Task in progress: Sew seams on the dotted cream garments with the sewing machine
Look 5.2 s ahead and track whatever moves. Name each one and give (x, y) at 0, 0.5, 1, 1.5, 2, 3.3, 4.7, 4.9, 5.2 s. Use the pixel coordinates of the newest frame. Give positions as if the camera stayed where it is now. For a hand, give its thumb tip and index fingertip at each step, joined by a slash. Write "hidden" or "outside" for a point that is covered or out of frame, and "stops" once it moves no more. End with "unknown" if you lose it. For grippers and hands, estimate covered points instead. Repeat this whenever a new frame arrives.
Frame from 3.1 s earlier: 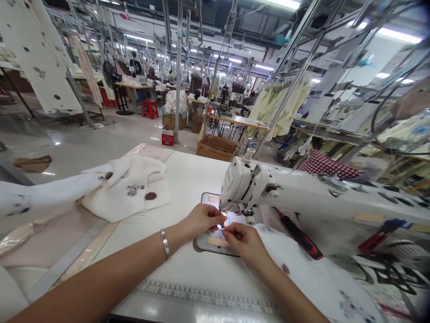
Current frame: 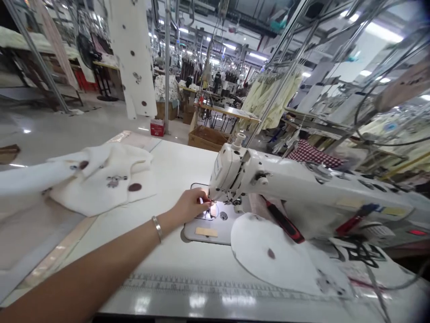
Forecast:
screwdriver with red and black handle: (282, 220) (282, 220) (286, 230) (290, 240) (294, 249) (275, 248) stops

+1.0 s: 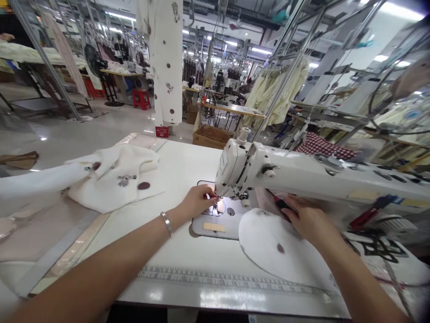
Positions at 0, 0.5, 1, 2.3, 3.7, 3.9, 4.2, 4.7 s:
screwdriver with red and black handle: (296, 224) (300, 234) (304, 243) (285, 242) stops

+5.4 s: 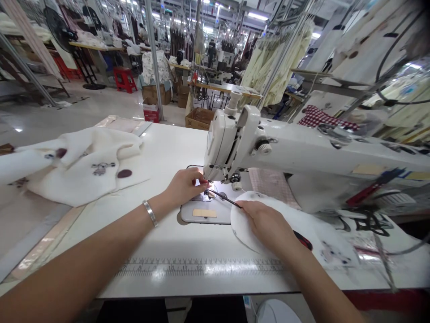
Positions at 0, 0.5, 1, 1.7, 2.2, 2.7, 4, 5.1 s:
screwdriver with red and black handle: (277, 223) (277, 223) (277, 223) (276, 223) (277, 223) (289, 206) (281, 197) (284, 197)
right hand: (248, 209)/(235, 204) (250, 209)/(236, 204) (250, 210)/(235, 205) (248, 209)/(235, 205) (248, 208)/(235, 203) (260, 199)/(245, 191) (253, 192)/(240, 185) (252, 192)/(240, 184)

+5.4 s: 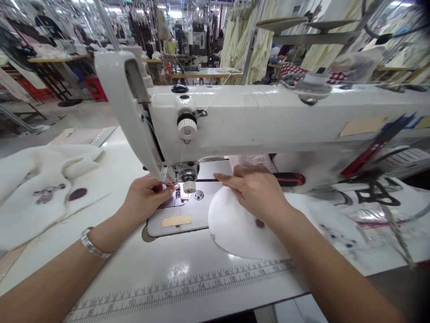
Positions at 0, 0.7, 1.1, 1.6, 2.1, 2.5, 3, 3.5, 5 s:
screwdriver with red and black handle: (267, 180) (270, 182) (270, 183) (269, 183) (266, 192) (254, 195) (255, 186) (261, 184) (259, 186)
left hand: (171, 190)/(171, 190) (174, 187)/(170, 192) (173, 189)/(168, 193) (172, 189)/(166, 196) (152, 178)/(154, 177) (156, 184)/(157, 187) (171, 188)/(172, 192) (173, 188)/(171, 192) (171, 188)/(166, 195)
right hand: (233, 181)/(216, 175) (238, 179)/(215, 175) (239, 179)/(215, 176) (232, 182)/(213, 178) (219, 188)/(209, 179) (214, 189)/(209, 183) (211, 182)/(212, 180) stops

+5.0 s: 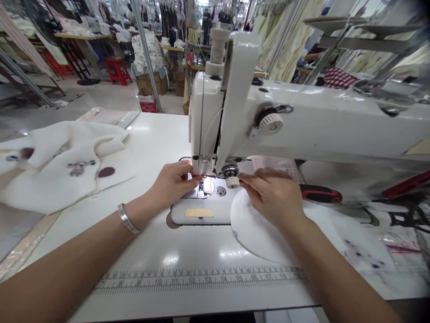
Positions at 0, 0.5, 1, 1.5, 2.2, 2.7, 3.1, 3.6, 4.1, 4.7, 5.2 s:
screwdriver with red and black handle: (296, 190) (298, 196) (298, 190) (292, 205) (284, 205) stops
right hand: (243, 179)/(239, 175) (245, 183)/(237, 178) (245, 177)/(239, 178) (236, 192)/(237, 195) (231, 191)/(233, 193) stops

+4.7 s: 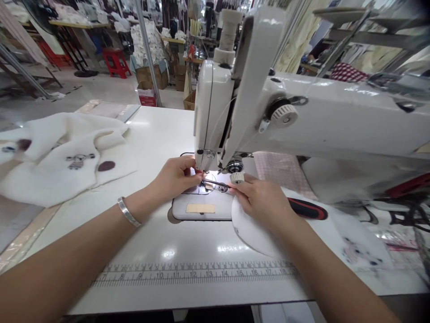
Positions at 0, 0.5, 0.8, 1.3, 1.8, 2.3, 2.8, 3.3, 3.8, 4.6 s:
screwdriver with red and black handle: (283, 203) (284, 202) (284, 201) (299, 185) (300, 181) (303, 178) (301, 180) (299, 181) (298, 181) (298, 189)
right hand: (233, 188)/(232, 189) (233, 188)/(233, 190) (234, 188)/(234, 192) (252, 180)/(240, 177) (253, 173)/(238, 171) (259, 171)/(240, 168) (256, 172)/(239, 171) (254, 171)/(239, 170) (253, 172)/(238, 171) (243, 179)/(236, 176)

